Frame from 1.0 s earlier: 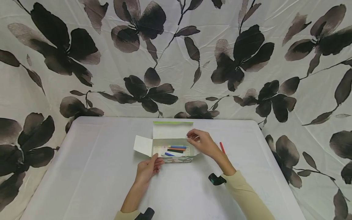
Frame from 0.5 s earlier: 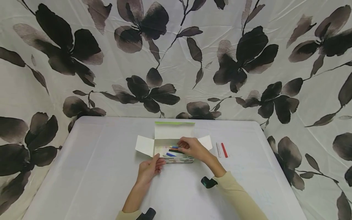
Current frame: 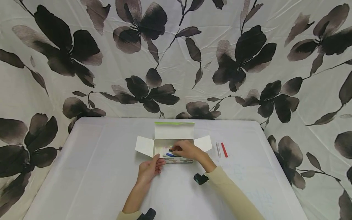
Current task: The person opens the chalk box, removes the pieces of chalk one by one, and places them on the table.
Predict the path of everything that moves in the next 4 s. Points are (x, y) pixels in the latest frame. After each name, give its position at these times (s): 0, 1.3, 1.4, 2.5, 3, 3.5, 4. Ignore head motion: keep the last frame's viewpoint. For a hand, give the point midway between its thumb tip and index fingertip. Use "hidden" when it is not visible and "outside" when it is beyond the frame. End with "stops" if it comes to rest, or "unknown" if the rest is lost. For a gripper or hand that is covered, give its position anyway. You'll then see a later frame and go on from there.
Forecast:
dark blue chalk: (171, 155) (172, 152) (174, 150) (198, 132) (215, 128) (227, 136) (230, 147)
right hand: (168, 151) (169, 152) (169, 151) (192, 130) (209, 127) (221, 134) (224, 144)

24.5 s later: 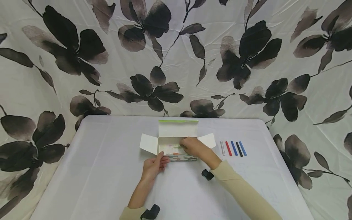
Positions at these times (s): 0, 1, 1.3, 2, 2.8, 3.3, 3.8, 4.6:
pale yellow-green chalk: (179, 147) (181, 145) (184, 142) (197, 136) (220, 137) (227, 147) (228, 158) (226, 165)
right hand: (178, 148) (179, 145) (181, 143) (192, 137) (214, 137) (221, 147) (221, 158) (220, 165)

